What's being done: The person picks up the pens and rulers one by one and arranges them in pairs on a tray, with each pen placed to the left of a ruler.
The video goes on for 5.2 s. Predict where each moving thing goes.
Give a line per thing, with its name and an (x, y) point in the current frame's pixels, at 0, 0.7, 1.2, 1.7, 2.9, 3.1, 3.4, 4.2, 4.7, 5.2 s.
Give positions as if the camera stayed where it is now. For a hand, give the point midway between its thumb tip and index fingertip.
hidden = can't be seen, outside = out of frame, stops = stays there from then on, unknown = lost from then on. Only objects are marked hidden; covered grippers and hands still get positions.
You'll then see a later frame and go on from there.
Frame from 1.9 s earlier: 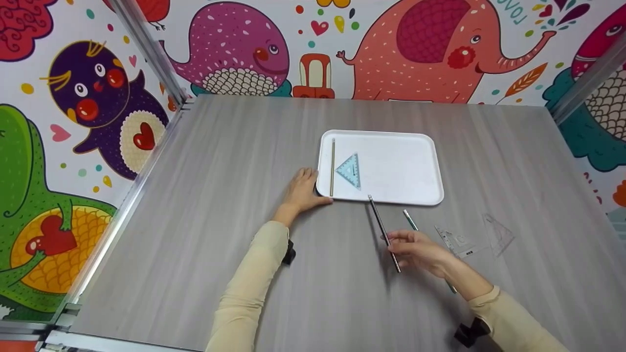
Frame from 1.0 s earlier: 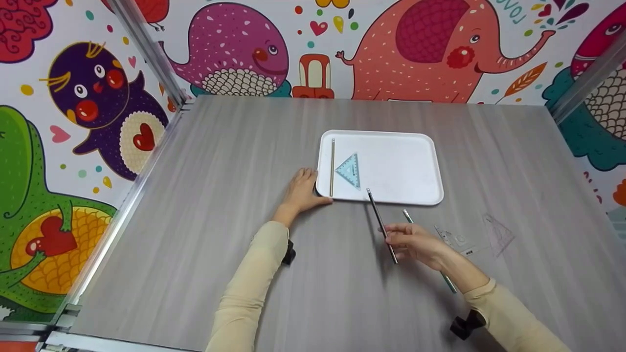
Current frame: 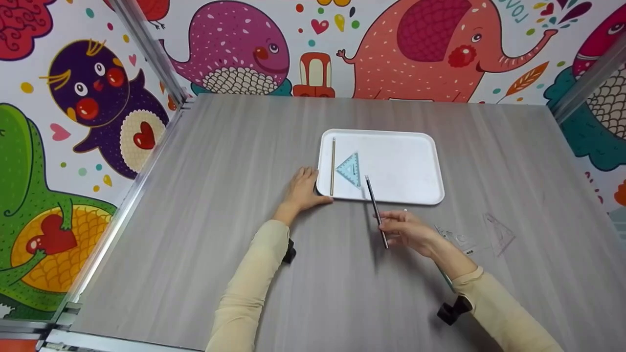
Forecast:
black pencil: (377, 212) (376, 195) (375, 185) (375, 177) (370, 167) (367, 167) stops
right hand: (376, 227) (375, 210) (373, 201) (373, 192) (369, 180) (365, 180) (366, 179) (368, 180) (373, 172) (377, 172)

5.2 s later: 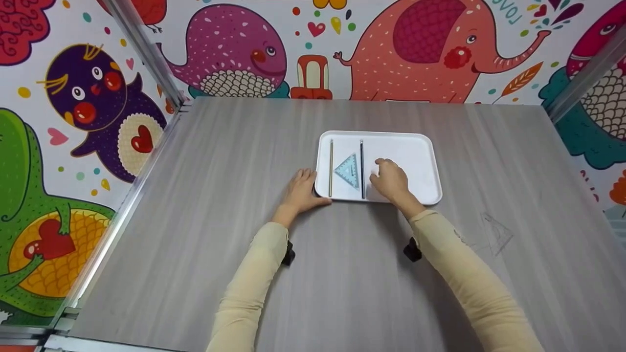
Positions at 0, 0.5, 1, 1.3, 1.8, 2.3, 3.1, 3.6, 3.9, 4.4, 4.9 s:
right hand: (375, 172) (369, 185) (372, 204) (382, 210) (397, 218) (422, 221) (450, 235) (456, 249) (456, 251) (459, 253) (468, 252)

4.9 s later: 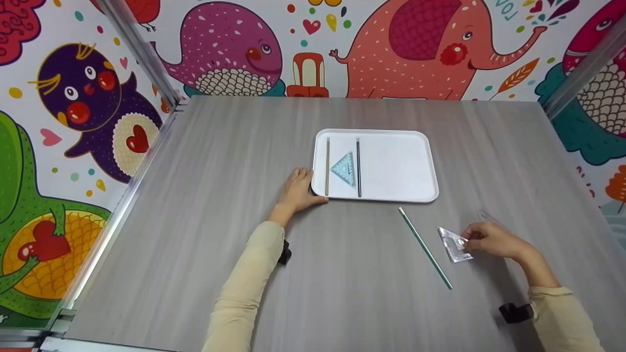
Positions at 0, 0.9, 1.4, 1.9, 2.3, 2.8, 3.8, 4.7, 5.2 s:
clear colorless triangle ruler: (454, 246) (450, 234) (437, 213) (427, 204) (419, 199) (409, 193) (394, 186) (385, 175) (382, 171)
right hand: (465, 249) (459, 233) (448, 215) (438, 208) (430, 205) (419, 198) (406, 186) (394, 178) (388, 175)

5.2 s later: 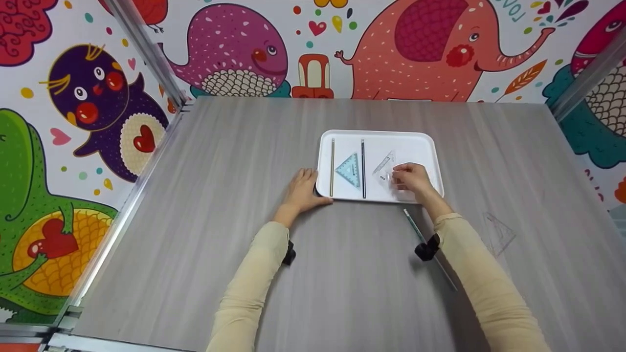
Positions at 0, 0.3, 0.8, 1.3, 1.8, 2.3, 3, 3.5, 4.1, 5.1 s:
right hand: (393, 177) (391, 176) (387, 174) (386, 174) (389, 175) (393, 174) (403, 175) (409, 181) (409, 193) (416, 223)

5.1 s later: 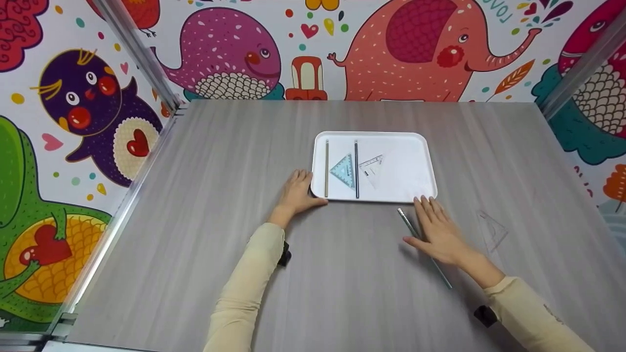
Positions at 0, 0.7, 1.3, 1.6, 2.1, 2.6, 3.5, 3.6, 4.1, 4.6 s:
green pencil: (424, 247) (424, 247) (424, 247) (427, 249) (426, 250) (423, 255) (419, 241) (417, 239) (418, 231) (411, 214)
right hand: (410, 222) (431, 247) (432, 260) (430, 262) (430, 265) (421, 269) (416, 252) (417, 251) (416, 240) (414, 229)

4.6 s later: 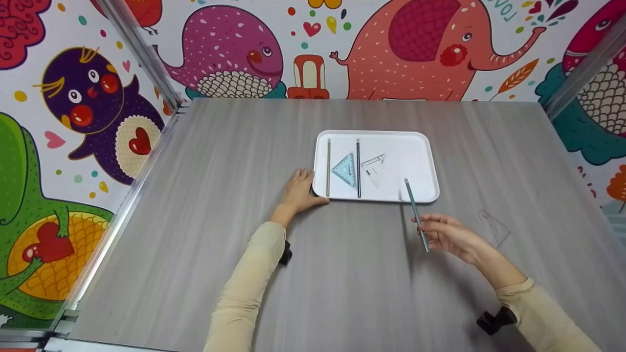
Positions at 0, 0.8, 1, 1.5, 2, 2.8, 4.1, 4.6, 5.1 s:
green pencil: (417, 215) (410, 192) (410, 189) (410, 183) (410, 177) (404, 170) (393, 168) stops
right hand: (416, 228) (408, 206) (409, 203) (409, 197) (409, 192) (403, 183) (393, 181) stops

